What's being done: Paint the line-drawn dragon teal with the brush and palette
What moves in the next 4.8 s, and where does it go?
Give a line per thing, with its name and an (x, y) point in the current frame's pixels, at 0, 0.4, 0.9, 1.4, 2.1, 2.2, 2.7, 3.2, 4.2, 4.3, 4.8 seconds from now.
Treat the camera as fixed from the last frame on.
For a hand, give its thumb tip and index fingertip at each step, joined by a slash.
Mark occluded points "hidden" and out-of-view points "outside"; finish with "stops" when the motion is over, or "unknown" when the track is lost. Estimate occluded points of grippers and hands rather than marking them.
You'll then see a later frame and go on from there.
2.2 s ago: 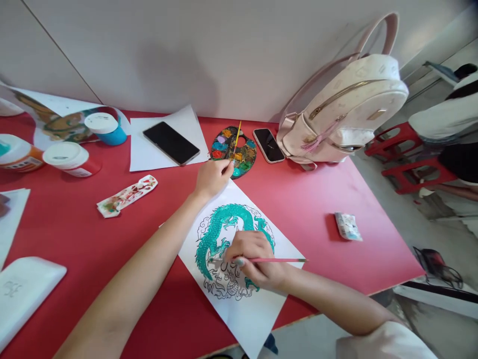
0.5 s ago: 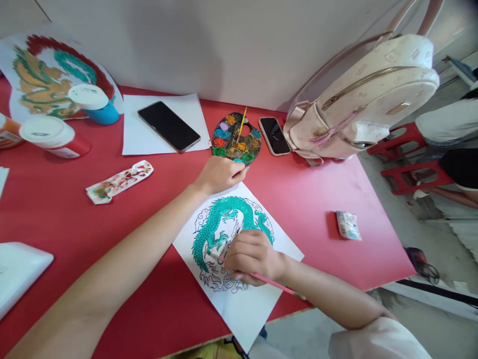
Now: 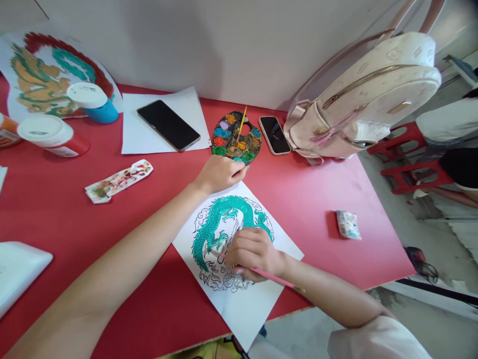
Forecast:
right hand: (228, 280)/(223, 267) (227, 283)/(223, 270) (224, 285)/(222, 270) (233, 272)/(226, 265) (238, 272)/(231, 268) (239, 270)/(231, 267) (238, 271)/(231, 269) (239, 264)/(231, 264) (230, 267)/(224, 264) (232, 267)/(225, 264) (228, 271)/(223, 264)

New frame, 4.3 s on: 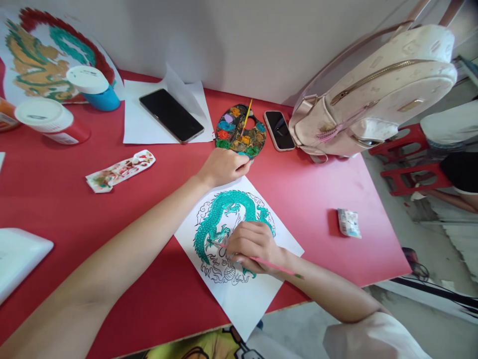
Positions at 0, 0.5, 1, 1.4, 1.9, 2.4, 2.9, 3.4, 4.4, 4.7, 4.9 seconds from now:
pink paintbrush: (257, 260) (255, 262) (258, 258) (257, 265) (263, 255) (266, 253) (264, 250) (265, 249) (271, 238) (273, 240) (273, 241)
right hand: (234, 260)/(227, 257) (229, 264)/(224, 257) (233, 261)/(226, 257) (233, 268)/(226, 261) (241, 256)/(231, 256) (246, 252)/(237, 254) (248, 248)/(238, 249) (249, 248)/(238, 250) (251, 234)/(241, 242) (253, 236)/(242, 243) (254, 239)/(243, 246)

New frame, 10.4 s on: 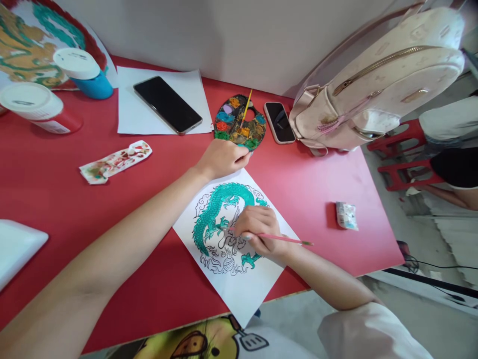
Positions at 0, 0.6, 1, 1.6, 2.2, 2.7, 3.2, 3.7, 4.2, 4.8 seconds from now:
pink paintbrush: (266, 235) (261, 242) (259, 244) (322, 249) (300, 237) (292, 235) (281, 184) (261, 170) (271, 168) (270, 223)
paper with line-drawn teal dragon: (232, 233) (232, 233) (232, 233) (232, 233) (229, 237) (231, 241) (233, 247) stops
left hand: (247, 153)/(237, 165) (247, 153)/(237, 166) (247, 153)/(238, 165) (204, 166)/(208, 162) (176, 209)/(175, 197) (163, 206)/(154, 212) (151, 208)/(148, 206) (162, 210)/(159, 219) stops
right hand: (247, 235)/(238, 241) (242, 241)/(229, 243) (237, 248)/(227, 248) (306, 230)/(284, 229) (296, 229)/(284, 215) (288, 228)/(279, 213) (278, 186)/(271, 184) (264, 170)/(251, 171) (276, 170)/(261, 172) (285, 217)/(265, 234)

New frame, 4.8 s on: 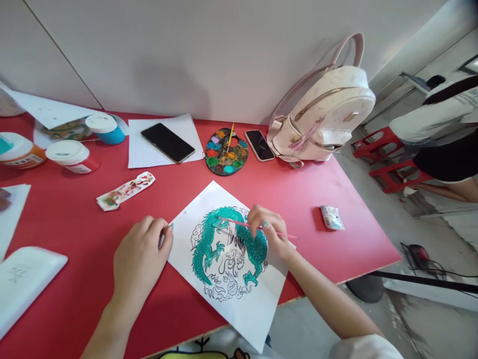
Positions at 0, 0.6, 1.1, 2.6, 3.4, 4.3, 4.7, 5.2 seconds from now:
pink paintbrush: (255, 227) (249, 242) (256, 233) (250, 236) (253, 231) (252, 231) (250, 232) (255, 228)
left hand: (165, 227)/(163, 238) (166, 227)/(163, 239) (167, 227)/(164, 239) (166, 227)/(162, 239) (166, 226)/(164, 238) (168, 226)/(164, 238) (168, 226)/(165, 238) (166, 227)/(165, 219)
right hand: (264, 219)/(254, 239) (250, 238)/(243, 249) (252, 232)/(245, 246) (248, 232)/(242, 243) (249, 227)/(242, 236) (246, 228)/(239, 236) (247, 229)/(239, 235) (253, 223)/(244, 233)

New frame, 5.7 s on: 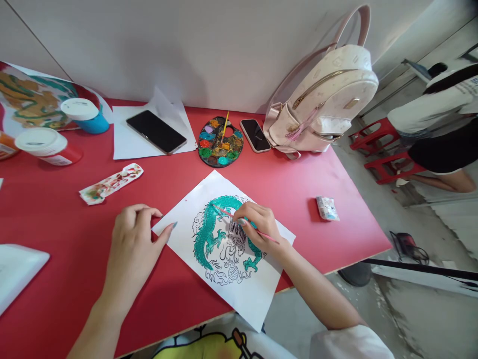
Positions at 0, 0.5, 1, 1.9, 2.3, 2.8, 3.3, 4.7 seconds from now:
pink paintbrush: (246, 224) (257, 206) (278, 200) (240, 182) (242, 181) (257, 210) (240, 220) (242, 222)
paper with line-drawn teal dragon: (228, 241) (229, 237) (217, 235) (221, 238) (222, 239) (213, 222) stops
left hand: (167, 222)/(161, 217) (174, 227)/(161, 226) (149, 230)/(150, 203) unknown
right hand: (242, 220)/(233, 224) (256, 200)/(248, 208) (286, 190)/(268, 198) (243, 191)/(236, 187) (246, 190)/(238, 185) (276, 192)/(264, 216) (248, 209)/(240, 230) (253, 208)/(241, 230)

